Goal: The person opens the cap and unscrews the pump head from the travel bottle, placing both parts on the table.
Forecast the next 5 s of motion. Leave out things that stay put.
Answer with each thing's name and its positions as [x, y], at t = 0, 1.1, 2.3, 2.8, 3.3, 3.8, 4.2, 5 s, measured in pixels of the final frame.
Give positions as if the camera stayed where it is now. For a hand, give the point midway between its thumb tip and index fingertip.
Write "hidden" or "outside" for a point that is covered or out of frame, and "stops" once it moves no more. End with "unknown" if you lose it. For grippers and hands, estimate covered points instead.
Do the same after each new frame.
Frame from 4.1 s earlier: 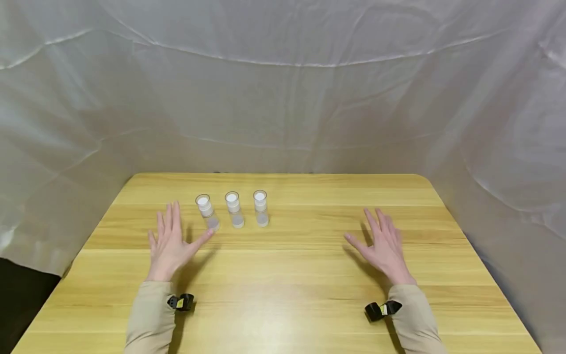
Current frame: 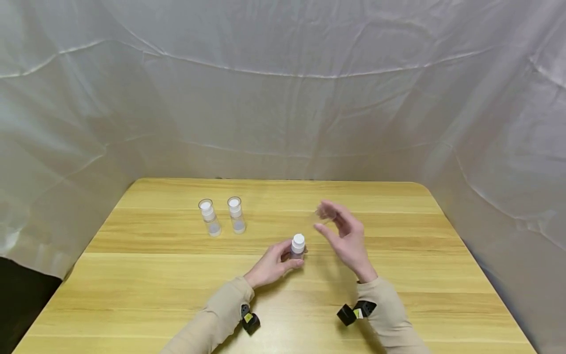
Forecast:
clear plastic cap: [325, 211] [360, 220] stops
right hand: [320, 216] [356, 219] [360, 218] [357, 217] [326, 226] [298, 244] stops

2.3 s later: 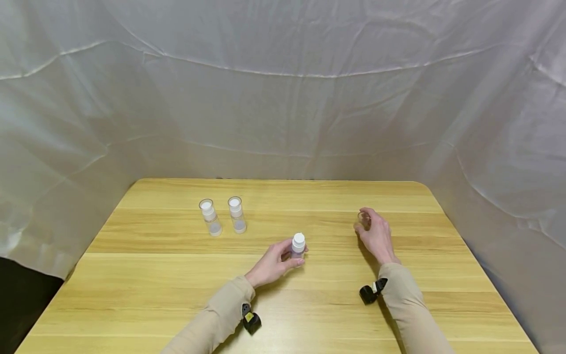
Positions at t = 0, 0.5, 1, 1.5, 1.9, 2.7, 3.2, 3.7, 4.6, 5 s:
right hand: [360, 217] [358, 216] [327, 226] [299, 243] stops

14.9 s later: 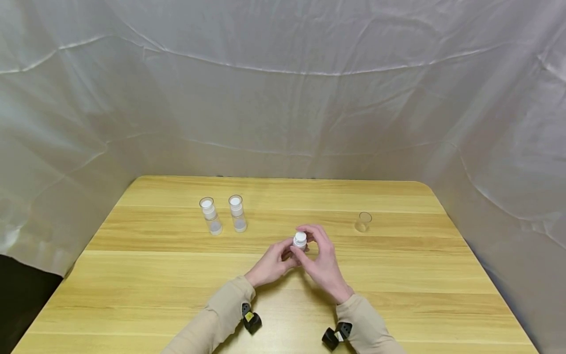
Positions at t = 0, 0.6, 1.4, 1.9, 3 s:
white pump head: [300, 241] [299, 241] [299, 241] [299, 242] [325, 226]
right hand: [295, 240] [296, 240] [296, 239] [296, 241] [326, 226]

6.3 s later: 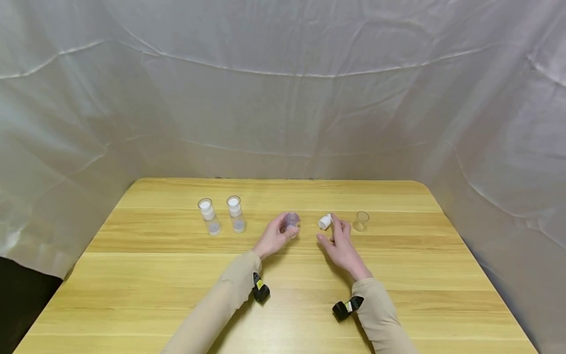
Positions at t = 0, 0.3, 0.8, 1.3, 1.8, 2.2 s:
left hand: [300, 222] [300, 214] [296, 209] [297, 210] [290, 208] [272, 207]

